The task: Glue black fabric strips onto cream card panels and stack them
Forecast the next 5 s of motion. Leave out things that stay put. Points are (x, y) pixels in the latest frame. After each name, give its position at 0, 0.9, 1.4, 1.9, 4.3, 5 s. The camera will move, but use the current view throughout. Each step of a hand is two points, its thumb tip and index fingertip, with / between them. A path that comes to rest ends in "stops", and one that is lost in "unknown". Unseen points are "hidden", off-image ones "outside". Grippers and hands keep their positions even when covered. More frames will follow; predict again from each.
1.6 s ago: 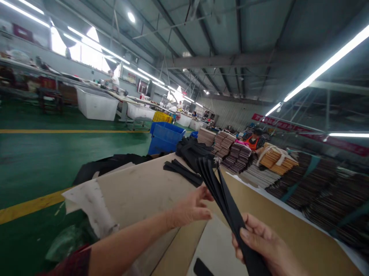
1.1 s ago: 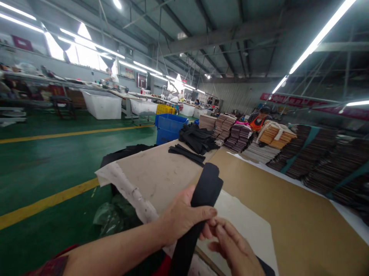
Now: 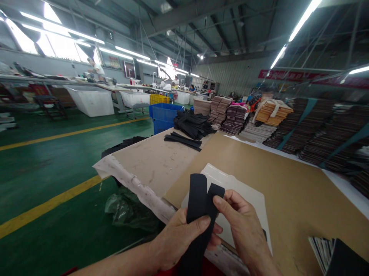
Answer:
bundle of black fabric strips: (195, 234) (184, 232) (181, 210) (179, 196) (176, 214) (185, 213)
black fabric strip: (209, 219) (212, 226) (333, 238) (255, 196) hidden (228, 211)
left hand: (213, 216)/(217, 220) (191, 201)/(191, 198) unknown
right hand: (216, 197)/(219, 209) (235, 203)/(230, 203) (309, 212)/(302, 212) (234, 174)/(238, 184) unknown

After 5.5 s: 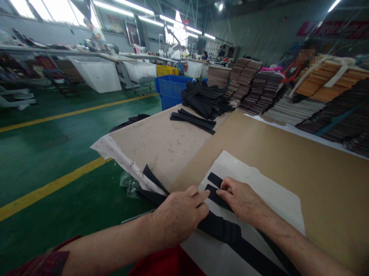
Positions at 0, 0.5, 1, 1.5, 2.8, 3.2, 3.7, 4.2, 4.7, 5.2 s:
bundle of black fabric strips: (193, 216) (188, 211) (185, 209) (182, 207) (184, 204) (188, 208) (189, 211) (184, 217) stops
left hand: (199, 216)/(203, 211) (191, 210)/(202, 212) unknown
right hand: (219, 191)/(222, 194) (273, 232)/(259, 212) outside (317, 269)/outside outside/(279, 234) outside/(260, 230) unknown

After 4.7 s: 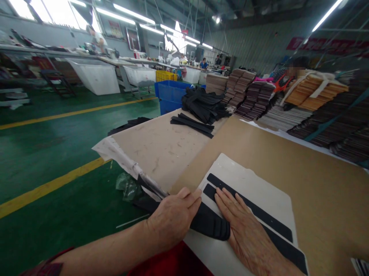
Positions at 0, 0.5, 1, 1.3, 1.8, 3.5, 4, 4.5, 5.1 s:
bundle of black fabric strips: (184, 215) (187, 216) (186, 212) (188, 212) (186, 211) hidden hidden (179, 193) (167, 215)
black fabric strip: (249, 222) (249, 222) (249, 222) (249, 222) (249, 222) outside outside outside outside
cream card panel: (228, 249) (228, 249) (228, 249) (228, 249) (228, 249) outside outside outside outside
cream card panel: (251, 198) (251, 198) (251, 198) (251, 198) (251, 198) (251, 198) (251, 198) (251, 198) (239, 226)
left hand: (193, 214)/(202, 200) (191, 214)/(202, 201) (196, 212)/(208, 196) (198, 212)/(206, 202) (198, 213)/(207, 202) unknown
right hand: (233, 223)/(215, 198) (231, 225)/(214, 197) (224, 219)/(214, 195) (226, 201)/(210, 186) (216, 195)/(204, 186) outside unknown

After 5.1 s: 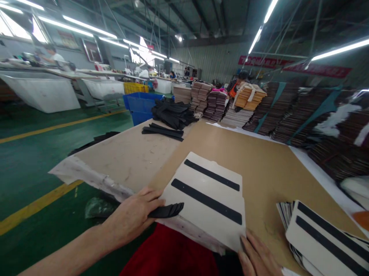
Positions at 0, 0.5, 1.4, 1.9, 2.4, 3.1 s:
bundle of black fabric strips: (141, 213) (161, 249) (163, 245) (137, 236) (164, 192) (166, 193)
black fabric strip: hidden hidden (185, 227) (250, 232) (225, 206) (207, 187)
left hand: (157, 213)/(168, 205) (185, 246)/(181, 264) (189, 229)/(189, 241) (166, 232)/(167, 237) (169, 191)/(177, 187) (172, 194)/(177, 186)

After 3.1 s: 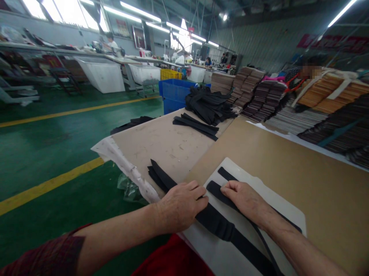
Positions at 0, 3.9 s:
bundle of black fabric strips: (193, 207) (187, 195)
black fabric strip: (251, 219) (244, 215)
right hand: (221, 188)/(224, 197) outside/(287, 252)

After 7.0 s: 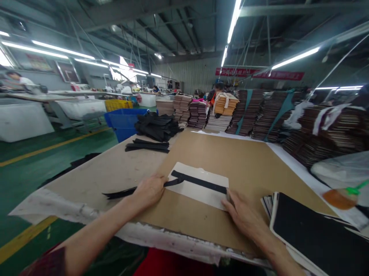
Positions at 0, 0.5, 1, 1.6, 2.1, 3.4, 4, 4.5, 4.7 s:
bundle of black fabric strips: (144, 189) (152, 212) (167, 258) (162, 263) (112, 216) (147, 210) (148, 209) (142, 208) (141, 205)
black fabric strip: hidden hidden hidden (179, 246) (268, 213) (192, 199) (192, 199) (194, 195) (194, 197)
cream card panel: (197, 186) (200, 208) (189, 219) stops
right hand: (229, 201)/(228, 191) (224, 239)/(228, 226) (179, 236)/(184, 236) (188, 221)/(185, 230) (258, 167)/(254, 169) (170, 190)/(170, 190) (170, 191)/(170, 192) (213, 198)/(213, 199) (218, 200)/(222, 200)

